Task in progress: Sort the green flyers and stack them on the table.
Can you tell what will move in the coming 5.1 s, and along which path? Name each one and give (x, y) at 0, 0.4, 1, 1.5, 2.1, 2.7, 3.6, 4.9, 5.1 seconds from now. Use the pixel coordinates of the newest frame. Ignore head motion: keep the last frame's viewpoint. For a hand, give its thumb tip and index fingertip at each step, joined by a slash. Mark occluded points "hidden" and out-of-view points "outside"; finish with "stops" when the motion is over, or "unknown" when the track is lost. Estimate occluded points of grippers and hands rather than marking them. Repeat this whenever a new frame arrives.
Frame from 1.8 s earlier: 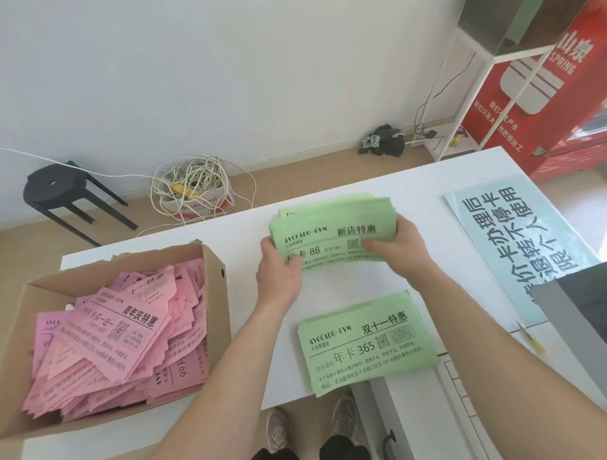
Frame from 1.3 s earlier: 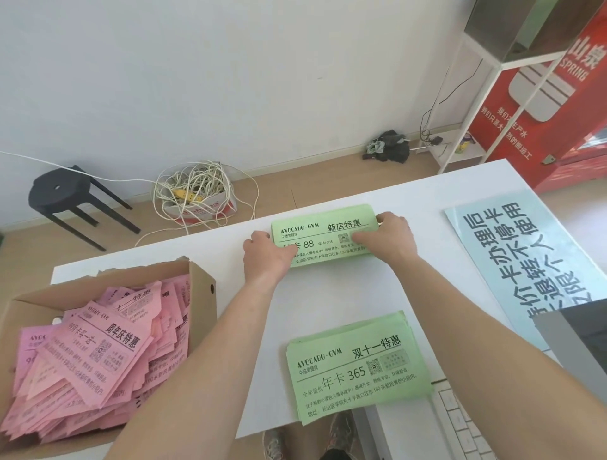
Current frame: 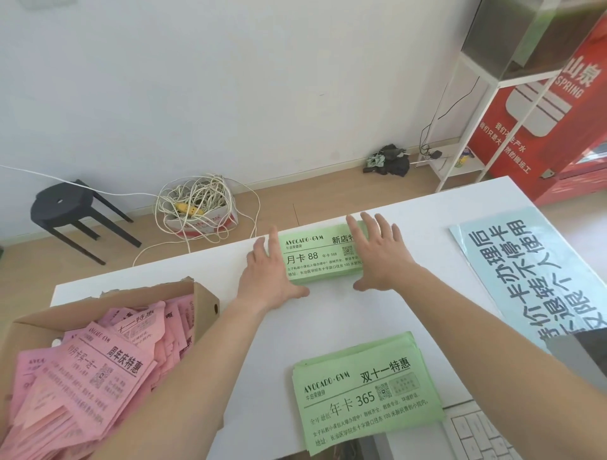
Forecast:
green 月卡88 flyer stack: (321, 250) (329, 249) (408, 249) (417, 265) (385, 219) (396, 214) stops
green 年卡365 flyer stack: (366, 392) (366, 392) (366, 392) (366, 392) (366, 392) (366, 392) (360, 363) (403, 266) (404, 265)
left hand: (310, 292)/(270, 227) (302, 282)/(280, 247) (371, 271)/(356, 228) (372, 267)/(374, 228) (365, 254)/(342, 215) (321, 303)/(294, 274) (329, 416)/(312, 349) (379, 226)/(358, 225) (382, 233)/(364, 230)
right hand: (353, 286)/(354, 214) (368, 278)/(384, 226) (439, 286)/(475, 242) (439, 313)/(486, 283) (423, 241)/(439, 204) (415, 298)/(444, 270) (395, 406)/(422, 326) (431, 294)/(461, 230) (432, 293)/(460, 231)

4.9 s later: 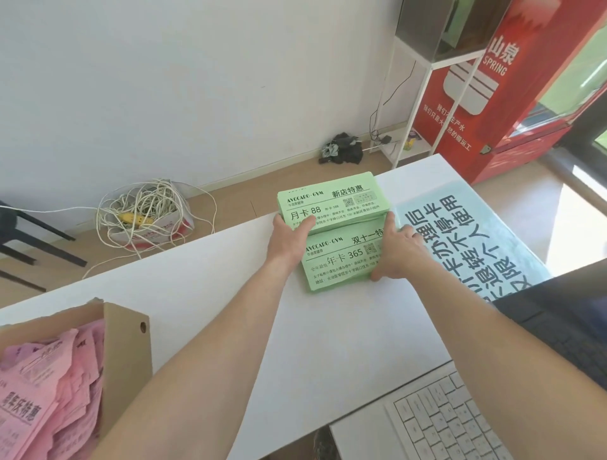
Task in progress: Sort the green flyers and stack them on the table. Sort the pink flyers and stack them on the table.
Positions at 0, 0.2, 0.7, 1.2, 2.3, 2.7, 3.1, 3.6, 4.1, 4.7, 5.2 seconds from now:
bunch of pink flyers: (33, 398) (33, 398) (33, 398) (89, 377) (103, 398) (90, 407) (79, 403) (64, 366) (209, 279) (293, 306) (288, 302)
left hand: (312, 216)/(293, 217) (316, 223)/(299, 222) (165, 266)/(158, 248) outside outside outside outside outside (61, 319)/(39, 278) (247, 329)/(241, 308) (236, 333)/(220, 295)
right hand: (371, 278)/(395, 211) (372, 278)/(394, 212) (226, 301)/(248, 241) outside/(26, 364) outside outside outside outside (162, 349)/(160, 300) (307, 325)/(314, 305) (314, 325)/(316, 303)

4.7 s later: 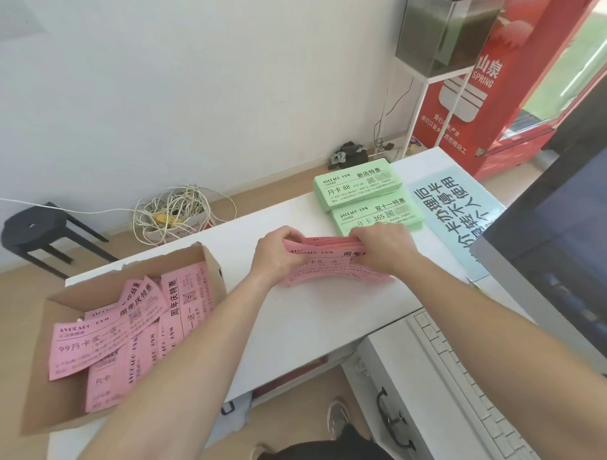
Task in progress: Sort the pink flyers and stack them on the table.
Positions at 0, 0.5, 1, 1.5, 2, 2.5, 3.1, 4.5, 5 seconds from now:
bunch of pink flyers: (330, 261) (328, 259) (332, 264) (343, 265) (344, 267) (343, 259) (335, 265) (341, 286) (333, 279)
left hand: (308, 259)/(304, 244) (297, 267)/(283, 242) (298, 274)/(294, 238) (301, 275)/(302, 255) (305, 275)/(305, 250) (309, 276)/(305, 252) (307, 287)/(293, 262) (314, 317)/(296, 263) (300, 318)/(300, 255)
right hand: (350, 256)/(354, 244) (354, 258)/(354, 244) (365, 266)/(351, 249) (381, 271)/(383, 256) (374, 289)/(379, 266) (366, 278)/(371, 257) (365, 284)/(367, 263) (309, 280)/(308, 249) (337, 307)/(306, 251)

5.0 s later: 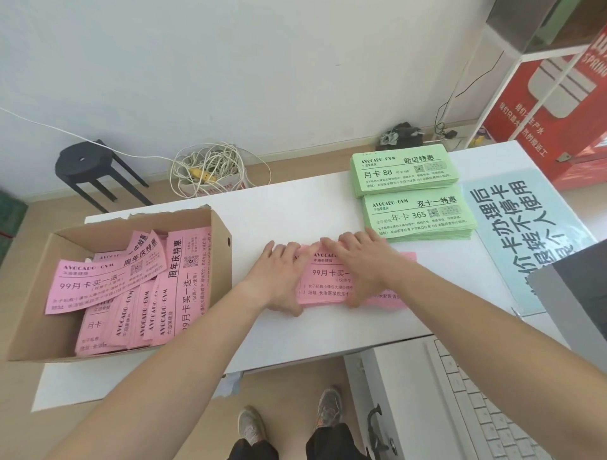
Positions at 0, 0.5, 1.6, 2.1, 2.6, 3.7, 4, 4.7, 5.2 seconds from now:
bunch of pink flyers: (346, 277) (333, 273) (324, 274) (325, 281) (312, 278) (313, 229) stops
left hand: (302, 310)/(315, 240) (295, 313)/(287, 237) (299, 313)/(295, 235) (287, 310)/(299, 245) (284, 307)/(299, 244) (115, 257)/(115, 242) (113, 270)/(109, 255) (107, 275)/(99, 266) (133, 286)/(142, 279)
right hand: (345, 307)/(324, 237) (352, 310)/(329, 231) (349, 314)/(335, 234) (357, 318)/(336, 242) (339, 309)/(314, 241) (165, 244)/(162, 218) (147, 264)/(156, 246) (154, 240)/(151, 223) (163, 233)/(155, 217)

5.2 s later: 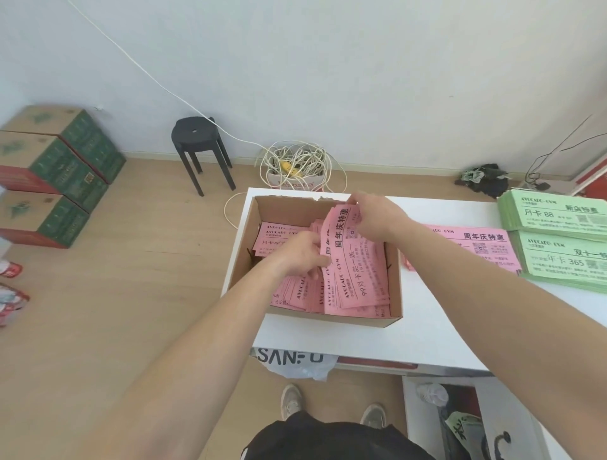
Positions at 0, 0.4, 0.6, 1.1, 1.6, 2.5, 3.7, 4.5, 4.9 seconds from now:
bunch of pink flyers: (343, 268) (342, 271) (341, 271) (338, 273) (352, 267) (322, 259) (312, 263) (466, 238) (502, 315)
left hand: (330, 260)/(333, 255) (299, 244)/(302, 246) (291, 256)/(292, 243) (325, 264)/(299, 262) (368, 258)/(341, 259) (324, 258)/(323, 226) (291, 270)/(291, 251) (430, 232)/(420, 200) (479, 305)/(472, 274)
right hand: (362, 221)/(350, 205) (368, 225)/(359, 204) (352, 262)/(338, 243) (360, 287)/(334, 236) (364, 282)/(361, 256) (348, 252)/(327, 221) (345, 266)/(340, 248) (517, 250)/(505, 228) (552, 333)/(537, 313)

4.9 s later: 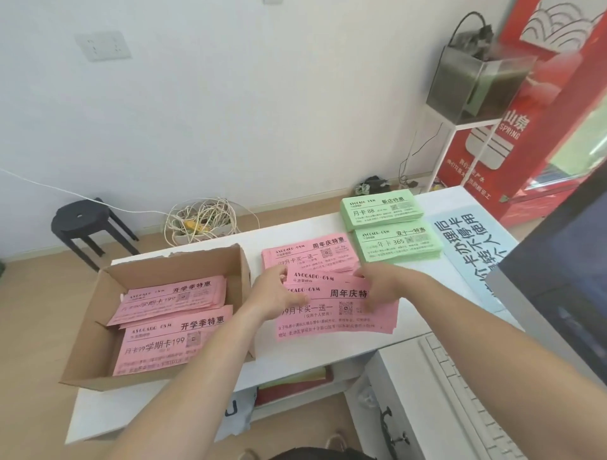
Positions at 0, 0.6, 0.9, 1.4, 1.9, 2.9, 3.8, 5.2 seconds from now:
bunch of pink flyers: (337, 304) (330, 308) (327, 308) (328, 313) (334, 312) (331, 312) (337, 310) (338, 311)
left hand: (309, 303)/(301, 279) (309, 309)/(279, 283) (316, 343)/(275, 298) (306, 340)/(275, 293) (316, 339)/(326, 281) (365, 336)/(350, 312) (346, 299)/(332, 290) (360, 314)/(365, 306)
right hand: (367, 307)/(355, 294) (355, 307)/(344, 280) (323, 315)/(323, 284) (319, 326)/(316, 274) (358, 338)/(337, 279) (391, 325)/(384, 311) (395, 307)/(396, 300) (387, 324)/(394, 301)

